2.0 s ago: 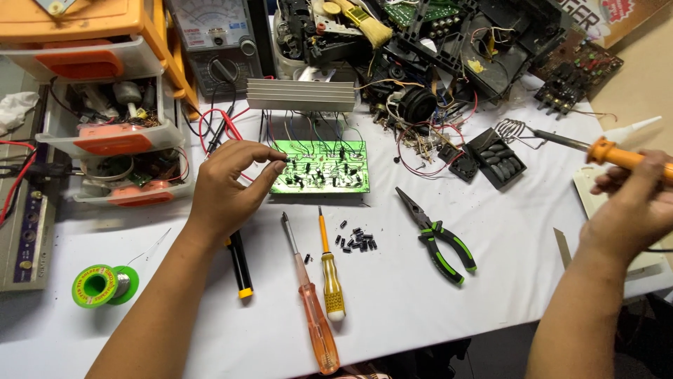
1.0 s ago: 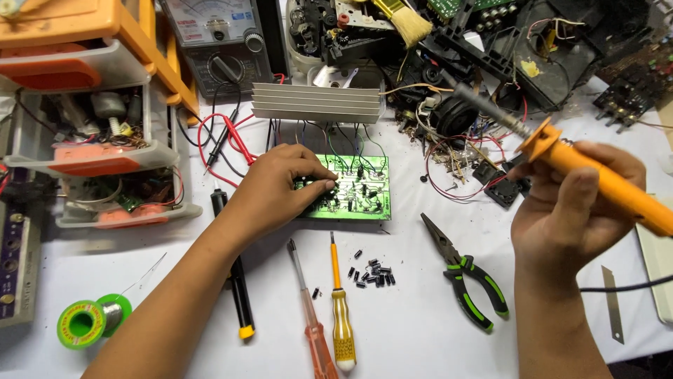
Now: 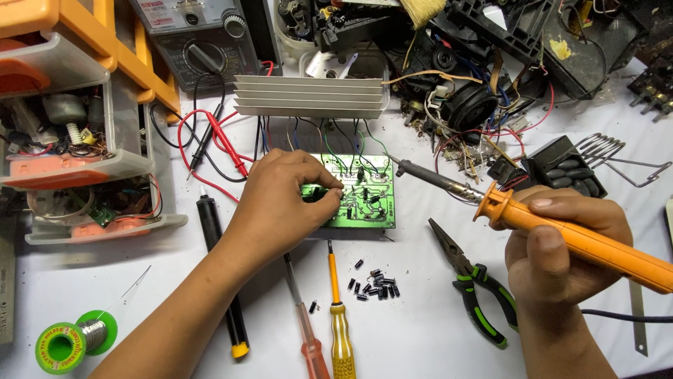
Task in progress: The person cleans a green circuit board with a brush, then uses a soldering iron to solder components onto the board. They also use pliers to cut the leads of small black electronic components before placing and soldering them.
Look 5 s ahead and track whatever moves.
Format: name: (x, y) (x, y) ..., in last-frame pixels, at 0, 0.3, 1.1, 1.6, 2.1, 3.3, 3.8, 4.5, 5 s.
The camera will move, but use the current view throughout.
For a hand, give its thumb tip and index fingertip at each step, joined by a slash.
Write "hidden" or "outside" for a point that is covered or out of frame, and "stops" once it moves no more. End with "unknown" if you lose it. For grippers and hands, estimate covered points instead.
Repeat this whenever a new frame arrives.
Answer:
orange soldering iron: (520, 217) (504, 222) (510, 219) (472, 233) (452, 237) stops
right hand: (546, 225)/(547, 208) (528, 230)/(529, 215) (533, 229)/(536, 213) (482, 236)/(480, 222) (453, 239)/(452, 226) stops

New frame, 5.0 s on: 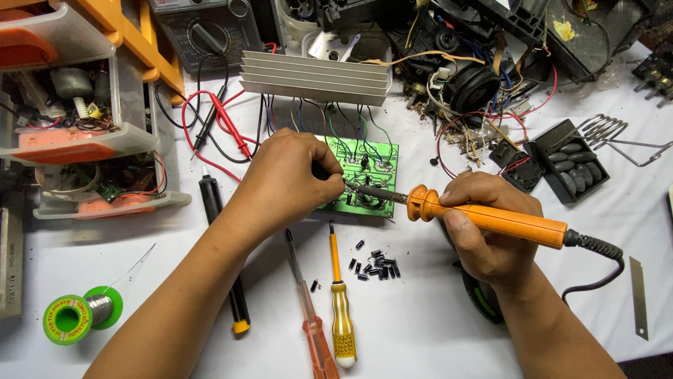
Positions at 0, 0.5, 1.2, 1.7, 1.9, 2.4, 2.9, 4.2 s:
orange soldering iron: (452, 211) (454, 211) (453, 212) (460, 212) (463, 212) (452, 214) (452, 212) (503, 221)
right hand: (457, 214)/(450, 202) (458, 213)/(451, 201) (457, 214)/(452, 202) (461, 213)/(457, 199) (463, 211)/(459, 201) (450, 214)/(448, 204) (452, 211)/(447, 200) (513, 222)/(511, 211)

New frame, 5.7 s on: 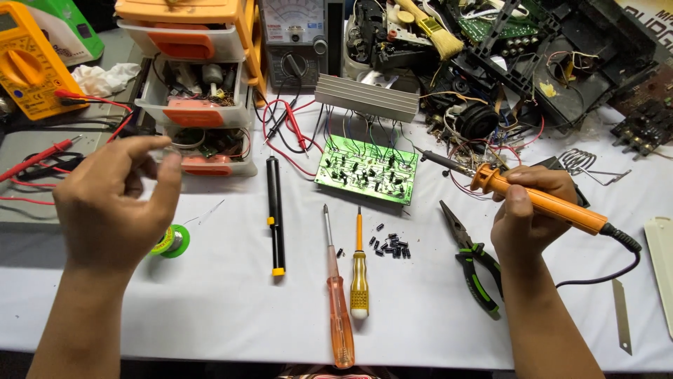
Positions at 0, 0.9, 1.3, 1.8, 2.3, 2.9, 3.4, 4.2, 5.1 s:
orange soldering iron: (507, 187) (495, 192) (483, 196) (469, 202) (469, 204) (456, 201) (454, 199) stops
green spool of solder wire: (169, 241) (184, 244) (284, 195) hidden hidden hidden hidden hidden hidden
left hand: (174, 156)/(168, 143) (204, 237)/(203, 229) (307, 195)/(304, 190) (346, 140)/(351, 140) (340, 138)/(359, 139) (340, 140)/(358, 142) (339, 139)/(360, 142) (344, 142)/(360, 144) (351, 142)/(361, 143)
right hand: (518, 188)/(523, 184) (502, 189)/(503, 184) (487, 192)/(486, 188) (468, 197)/(468, 196) (468, 201)/(468, 196) (454, 198)/(455, 193) (454, 196)/(454, 190) stops

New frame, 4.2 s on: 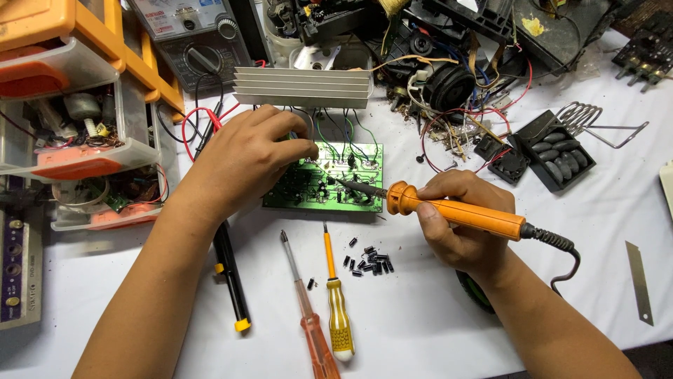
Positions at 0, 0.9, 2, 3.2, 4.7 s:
orange soldering iron: (427, 205) (427, 206) (427, 206) (430, 205) outside
left hand: (288, 151)/(307, 151) (296, 151)/(308, 151) (294, 152)/(308, 152) (296, 142)/(305, 142) (102, 333)/(115, 320)
right hand: (424, 205)/(425, 195) (424, 204)/(425, 195) (424, 204)/(424, 194) (427, 204)/(427, 194) outside

